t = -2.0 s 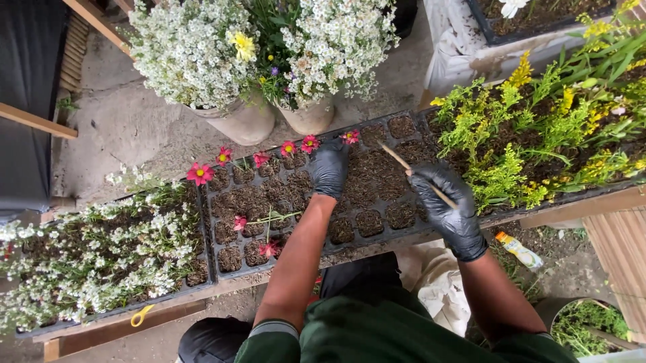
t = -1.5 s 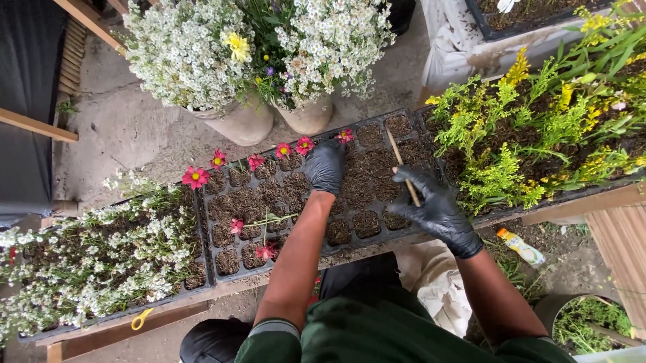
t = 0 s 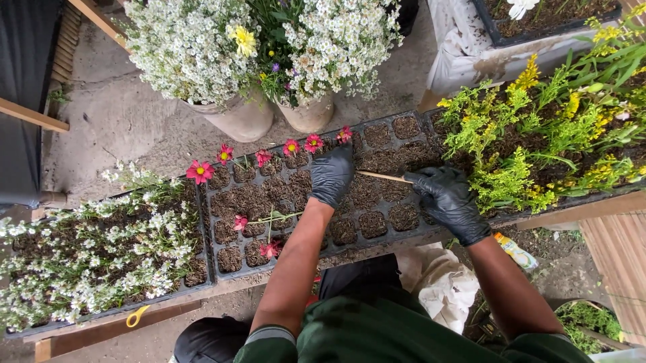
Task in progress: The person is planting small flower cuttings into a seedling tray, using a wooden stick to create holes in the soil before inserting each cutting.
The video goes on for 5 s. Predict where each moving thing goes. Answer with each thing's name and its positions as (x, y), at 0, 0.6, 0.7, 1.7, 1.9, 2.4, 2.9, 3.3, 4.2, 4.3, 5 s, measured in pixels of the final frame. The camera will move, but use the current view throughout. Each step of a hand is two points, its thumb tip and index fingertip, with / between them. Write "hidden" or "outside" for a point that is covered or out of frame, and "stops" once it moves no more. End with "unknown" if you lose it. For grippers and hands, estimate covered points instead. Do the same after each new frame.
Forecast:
wooden stick: (390, 177) (387, 184) (386, 178) (390, 170) (387, 156) (378, 160) (375, 165) (375, 155) (372, 154) (372, 153) (381, 160)
left hand: (351, 154)/(349, 147) (355, 159)/(351, 151) (354, 161)/(351, 153) (361, 176)/(351, 170) (358, 168)/(346, 168) (361, 160)/(346, 152) (362, 163)/(352, 157) (362, 162)/(342, 144) (364, 161)/(346, 145) (367, 162)/(348, 146) (370, 163)/(361, 151)
right hand: (417, 188)/(400, 175) (420, 182)/(401, 175) (415, 175)/(399, 167) (416, 176)/(399, 165) (415, 168)/(402, 156) (401, 184)/(390, 163) (398, 193)/(389, 174) (397, 183)/(390, 165) (387, 177)/(379, 162) (389, 175)/(382, 162) (398, 184)/(395, 164)

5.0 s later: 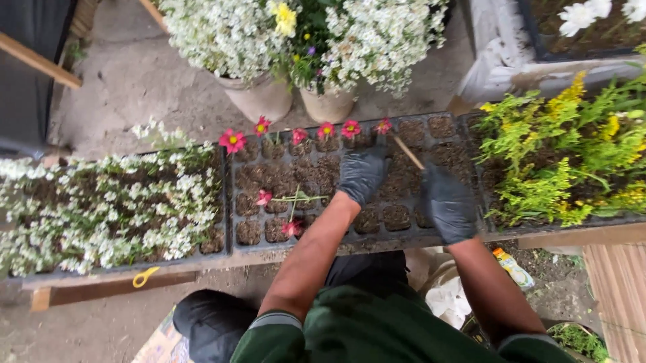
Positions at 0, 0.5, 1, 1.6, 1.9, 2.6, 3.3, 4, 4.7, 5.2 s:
wooden stick: (410, 154) (401, 172) (376, 186) (392, 170) (432, 143) (454, 155) (445, 129) (437, 129) (454, 153) (464, 156)
pink flower cutting with open bloom: (292, 222) (292, 222) (292, 222) (297, 225) (306, 210) (378, 121) (407, 104) (414, 116) (415, 121) (410, 124)
left hand: (398, 156)/(389, 143) (290, 192)/(292, 188) (270, 199)/(264, 194) (299, 221)/(299, 212) (307, 206)/(304, 202) (382, 127)/(377, 120) (408, 111)/(404, 103) (408, 121)/(407, 116) (408, 124)/(407, 120) (406, 128)/(401, 126)
right hand: (423, 180)/(422, 161) (410, 198)/(412, 189) (387, 207)/(392, 199) (411, 199)/(408, 186) (453, 174)/(445, 163) (437, 190)/(449, 148) (452, 131)/(444, 127) (435, 129)/(432, 130) (459, 155)/(454, 152) (466, 158)/(464, 153)

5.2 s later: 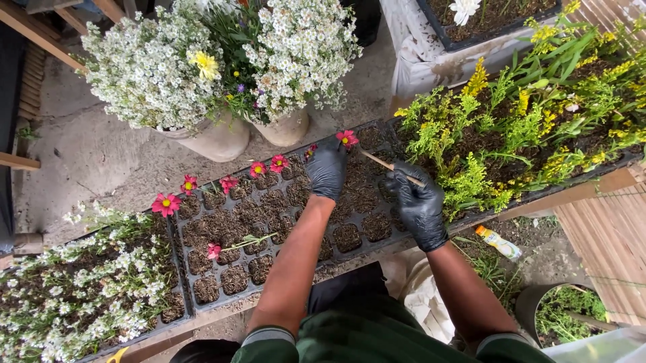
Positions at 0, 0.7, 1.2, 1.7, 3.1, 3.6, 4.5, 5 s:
wooden stick: (392, 167) (388, 173) (372, 170) (398, 186) (387, 177) (383, 175) (375, 162) (364, 162)
left hand: (346, 143)/(342, 142) (347, 146)/(342, 147) (356, 168)/(346, 169) (351, 190)/(342, 175) (350, 174)/(343, 156) (359, 181)/(352, 163) (363, 170)/(347, 150) (364, 167)/(343, 146)
right hand: (395, 169)/(391, 164) (398, 182)/(392, 177) (394, 190)/(389, 180) (422, 210)/(416, 197) (408, 203)/(402, 188) (408, 203)/(401, 187) (385, 195)/(384, 172) (380, 195)/(369, 173)

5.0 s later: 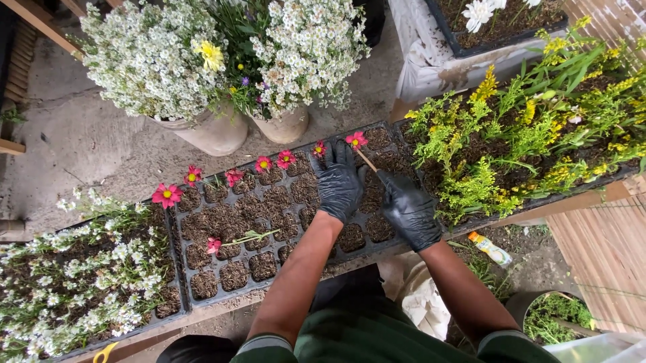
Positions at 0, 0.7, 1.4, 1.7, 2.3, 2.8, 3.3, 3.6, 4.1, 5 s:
wooden stick: (368, 162) (366, 162) (367, 162) (384, 171) (295, 226) (251, 226) (285, 215) (346, 196) (415, 182) (394, 142)
long-stemmed pink flower cutting: (228, 243) (228, 243) (228, 243) (228, 243) (228, 243) (232, 239) (254, 232) (282, 207) (344, 117) (379, 104)
left hand: (368, 167)/(347, 145) (367, 168)/(350, 147) (365, 168)/(350, 149) (369, 181)/(359, 158) (324, 272)/(322, 262) (298, 282)/(297, 274) (291, 238)/(282, 231) (314, 214)/(306, 206) (362, 138)/(356, 128) (375, 120)/(377, 116)
right hand: (383, 196)/(373, 173) (383, 196)/(377, 177) (380, 195)/(372, 178) (383, 207)/(389, 183) (319, 234)/(309, 227) (277, 232)/(273, 223) (300, 233)/(299, 225) (369, 232)/(362, 211) (422, 194)/(419, 183) (392, 142)/(390, 142)

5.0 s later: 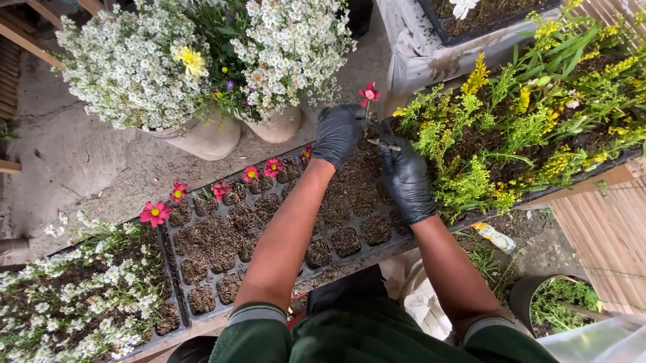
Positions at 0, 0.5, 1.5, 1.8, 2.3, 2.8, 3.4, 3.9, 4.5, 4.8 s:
wooden stick: (385, 144) (372, 158) (406, 181) (405, 182) (402, 178) (393, 198) (375, 195) (381, 178) (396, 182) (405, 190)
long-stemmed pink flower cutting: (367, 104) (373, 108) (377, 119) (381, 123) (374, 128) stops
left hand: (366, 120)/(367, 115) (371, 122)/(368, 119) (368, 133)/(363, 131) (368, 134)/(364, 134) (366, 139)/(364, 133) (356, 195)/(352, 193) (341, 209)/(335, 193) (355, 197)/(350, 179) (371, 192)/(359, 169) (381, 193)/(363, 168)
right hand: (383, 144)/(381, 144) (369, 161)/(366, 150) (409, 188)/(407, 178) (406, 187)/(403, 180) (416, 202)/(410, 195) (414, 217)/(410, 204) (404, 207)/(403, 195) (419, 180)/(438, 180) (417, 206)/(424, 207) (419, 221)/(420, 213)

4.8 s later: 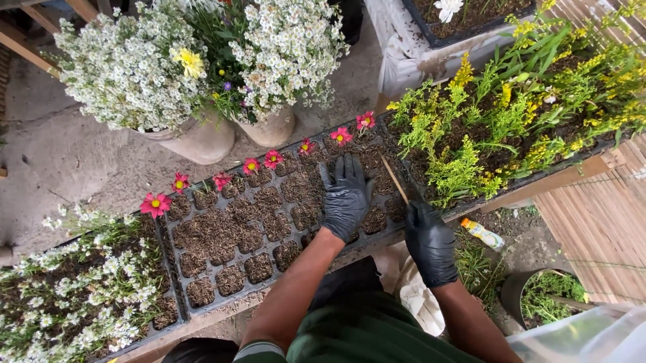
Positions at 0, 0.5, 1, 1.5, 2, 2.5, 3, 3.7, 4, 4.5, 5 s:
wooden stick: (396, 180) (384, 178) (386, 183) (384, 164) (389, 164) (368, 182) (374, 163) (363, 164) (370, 156) (382, 156) (395, 173)
left hand: (373, 184)/(356, 160) (381, 180)/(362, 155) (372, 185)/(357, 165) (377, 179)/(364, 158) (387, 167)/(367, 143) (381, 201)/(364, 185) (371, 196)/(358, 180) (362, 187)/(350, 171) (369, 180)/(358, 165) (373, 161)/(360, 142) (380, 181)/(364, 158)
right hand: (409, 209)/(410, 202) (386, 206)/(387, 195) (410, 207)/(400, 190) (409, 197)/(402, 178) (402, 198)/(403, 185) (400, 203)/(388, 187) (396, 191)/(389, 172) (377, 190)/(375, 170) (380, 188)/(383, 164) (392, 193)/(393, 173) (401, 208)/(399, 190)

